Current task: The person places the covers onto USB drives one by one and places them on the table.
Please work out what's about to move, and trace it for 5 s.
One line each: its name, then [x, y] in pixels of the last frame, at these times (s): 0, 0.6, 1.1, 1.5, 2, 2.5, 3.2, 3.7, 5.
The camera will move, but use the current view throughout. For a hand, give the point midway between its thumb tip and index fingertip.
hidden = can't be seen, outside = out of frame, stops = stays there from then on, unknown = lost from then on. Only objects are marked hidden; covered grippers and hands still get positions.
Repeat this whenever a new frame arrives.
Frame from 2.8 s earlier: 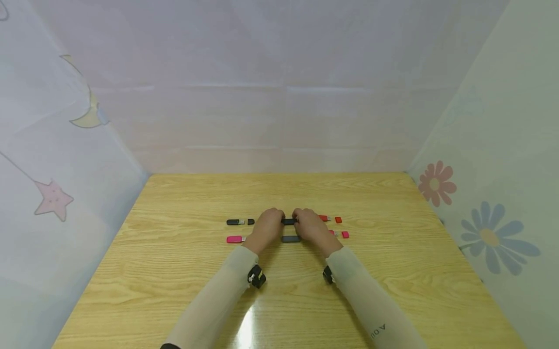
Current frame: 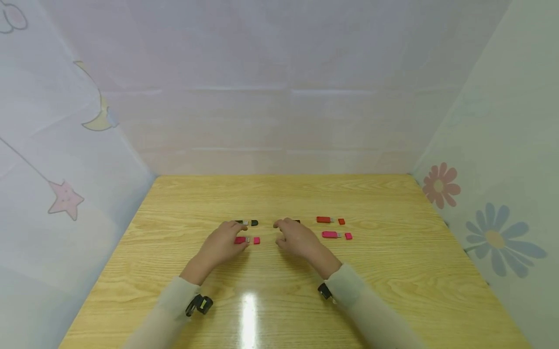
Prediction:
right hand: [280, 235] [273, 238] [266, 240] [263, 241] stops

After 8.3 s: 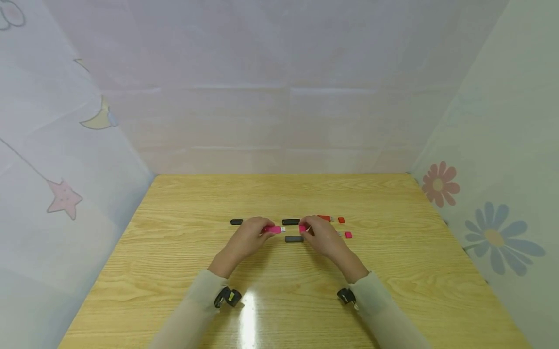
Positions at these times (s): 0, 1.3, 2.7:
left hand: [280, 233] [286, 234] [292, 235]

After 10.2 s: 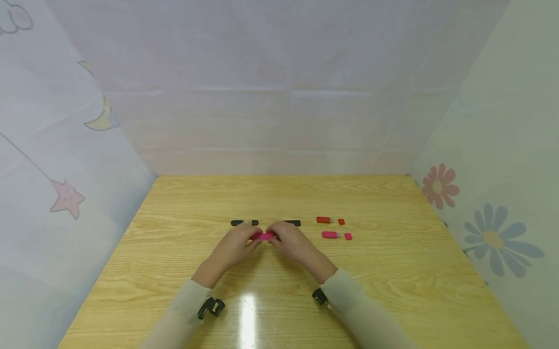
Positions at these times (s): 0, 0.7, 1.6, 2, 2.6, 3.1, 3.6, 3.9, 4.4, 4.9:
pink USB drive: [261, 237] [250, 238] [243, 239] stops
pink USB cap: [271, 237] [259, 238] [251, 239] stops
left hand: [267, 240] [255, 242] [249, 243] [248, 243] [247, 243] [248, 244] [247, 243] [247, 243] [245, 233] [246, 226]
right hand: [272, 240] [261, 242] [254, 244] [254, 244] [252, 243] [255, 244] [255, 244] [256, 243] [260, 233] [261, 227]

